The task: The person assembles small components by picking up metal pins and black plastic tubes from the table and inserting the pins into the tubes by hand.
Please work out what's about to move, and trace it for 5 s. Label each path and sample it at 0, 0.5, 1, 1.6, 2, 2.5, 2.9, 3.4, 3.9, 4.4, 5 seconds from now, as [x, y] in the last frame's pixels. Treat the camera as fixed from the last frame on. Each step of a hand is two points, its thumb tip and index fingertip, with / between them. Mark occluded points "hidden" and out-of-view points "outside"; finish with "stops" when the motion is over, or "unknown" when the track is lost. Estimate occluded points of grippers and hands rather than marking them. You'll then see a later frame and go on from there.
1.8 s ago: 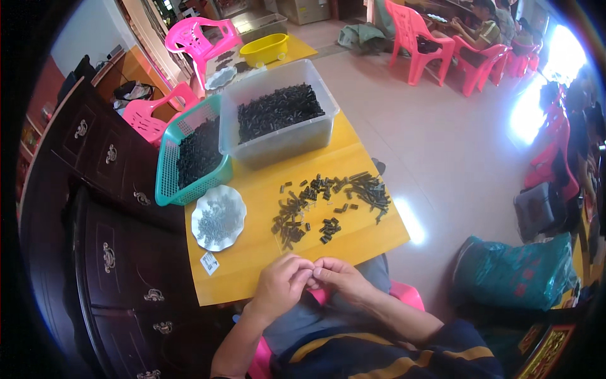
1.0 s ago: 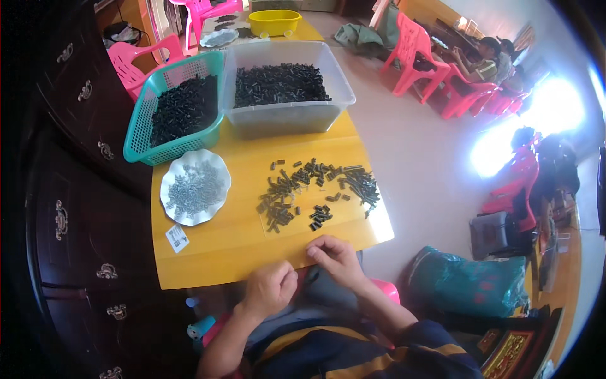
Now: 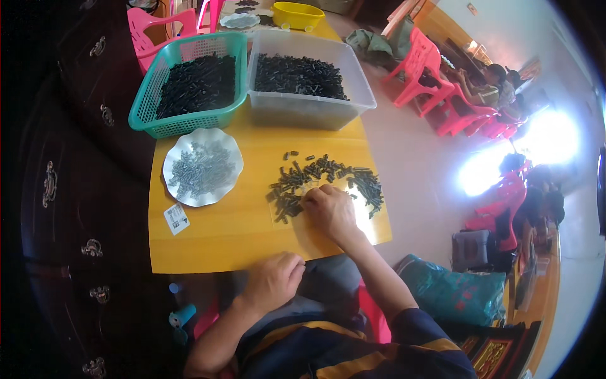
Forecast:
small black plastic tube: hidden [308, 236] [298, 254] [311, 267] [316, 270] [326, 243] [320, 246] [315, 247] [309, 258] [304, 264] [307, 274]
left hand: [302, 267]/[299, 266] [280, 248]/[279, 247] [292, 256]/[289, 253] [306, 270]/[304, 265] [314, 276]/[317, 267] [272, 224]/[271, 211] [278, 217]/[275, 208] [276, 221]/[278, 215] [286, 244]/[285, 240] [296, 260]/[296, 255] [306, 270]/[304, 267]
right hand: [308, 201]/[312, 198] [311, 239]/[311, 233] [303, 257]/[301, 250] [312, 271]/[310, 262] [319, 270]/[315, 261] [330, 248]/[324, 239] [328, 247]/[321, 238] [322, 249]/[316, 241] [314, 258]/[308, 253] [313, 268]/[306, 261] [314, 270]/[309, 266]

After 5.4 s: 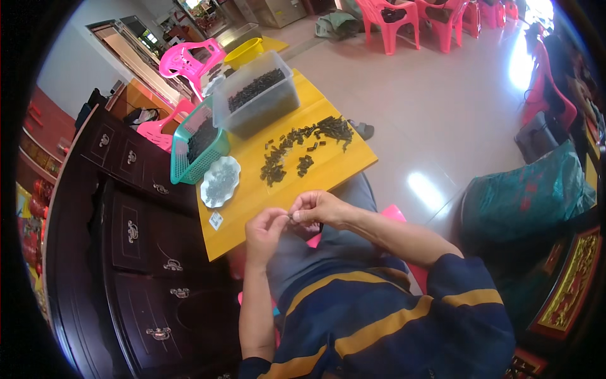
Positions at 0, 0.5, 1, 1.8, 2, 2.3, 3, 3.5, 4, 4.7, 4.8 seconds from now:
left hand: [284, 216]/[285, 215] [286, 214]/[287, 211] [279, 211]/[282, 206] [279, 209]/[282, 208] [278, 210]/[281, 208] [279, 211]/[280, 208] [281, 210]/[282, 207] [284, 210]/[286, 203] [295, 214]/[289, 198] [140, 148]/[141, 152] [140, 143]/[137, 144]
right hand: [293, 214]/[293, 213] [293, 214]/[292, 212] [292, 210]/[290, 208] [293, 208]/[288, 210] [293, 207]/[288, 210] [292, 209]/[288, 211] [291, 209]/[289, 208] [292, 206]/[290, 210] [293, 205]/[291, 210] [296, 202]/[288, 209] [297, 201]/[289, 208]

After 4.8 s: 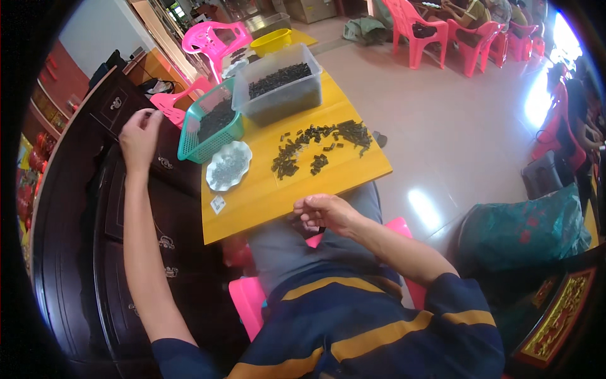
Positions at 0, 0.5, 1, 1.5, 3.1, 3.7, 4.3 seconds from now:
small black plastic tube: hidden [305, 202] [306, 202] [306, 203] [318, 203] [248, 174] [249, 182]
left hand: [157, 111]/[154, 112] [310, 209]/[306, 196] [316, 211]/[312, 193] [307, 208]/[304, 195] [320, 205]/[318, 193] [252, 178]/[254, 168] [254, 189]/[256, 178]
right hand: [308, 199]/[298, 205] [310, 196]/[300, 201] [314, 201]/[310, 206] [311, 196]/[304, 204] [327, 207]/[317, 202] [241, 148]/[225, 157] [174, 119]/[159, 130]

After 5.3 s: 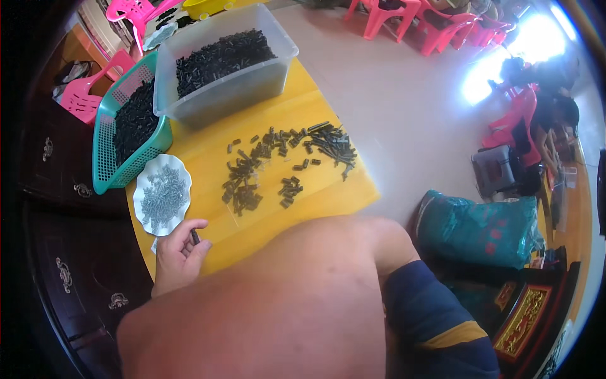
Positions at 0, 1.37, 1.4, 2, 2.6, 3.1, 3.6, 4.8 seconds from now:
left hand: [206, 245]/[204, 226] [130, 141]/[128, 126] [135, 143]/[134, 126] [284, 169]/[283, 163] [263, 166]/[260, 163] [227, 243]/[224, 243] [237, 254]/[234, 252] [238, 254]/[235, 253]

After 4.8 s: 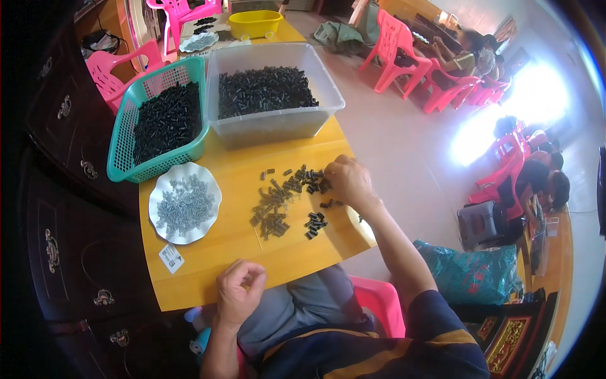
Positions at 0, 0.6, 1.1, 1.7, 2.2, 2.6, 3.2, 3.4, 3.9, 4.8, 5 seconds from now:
left hand: [262, 274]/[260, 273] [257, 272]/[257, 270] [258, 271]/[259, 269] [259, 272]/[259, 270] [261, 273]/[261, 271] [259, 271]/[259, 267] [258, 272]/[258, 268] [258, 273]/[259, 269] [259, 273]/[260, 271] [259, 271]/[259, 266] [266, 266]/[265, 257]
right hand: [330, 174]/[329, 174] [332, 213]/[331, 210] [332, 224]/[329, 219] [330, 215]/[330, 212] [330, 215]/[330, 212] [331, 211]/[330, 207] [328, 209]/[328, 206] [329, 209]/[331, 206] [310, 200]/[313, 197] [309, 216]/[311, 215] [310, 240]/[306, 238]

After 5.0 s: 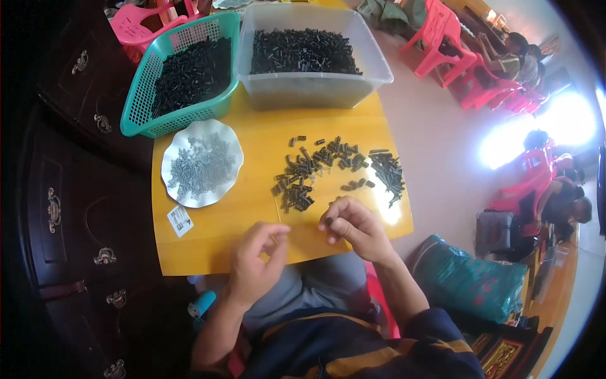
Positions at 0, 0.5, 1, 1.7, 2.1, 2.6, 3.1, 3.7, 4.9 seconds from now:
small black plastic tube: [328, 221] [324, 227] [330, 222] [326, 230] [325, 241] [360, 201] [369, 193] [365, 198] [355, 203]
left hand: [282, 243]/[283, 232] [319, 232]/[325, 219] [323, 231]/[329, 217] [322, 232]/[333, 217] [321, 246]/[329, 232] [294, 213]/[294, 206] [299, 199]/[301, 195] [306, 206]/[308, 202] [339, 214]/[342, 209]
right hand: [335, 221]/[330, 218] [329, 229]/[319, 222] [335, 224]/[330, 218] [328, 230]/[324, 223] [329, 242]/[323, 236] [367, 204]/[362, 198] [377, 198]/[373, 190] [372, 202]/[368, 194] [363, 205]/[356, 199]

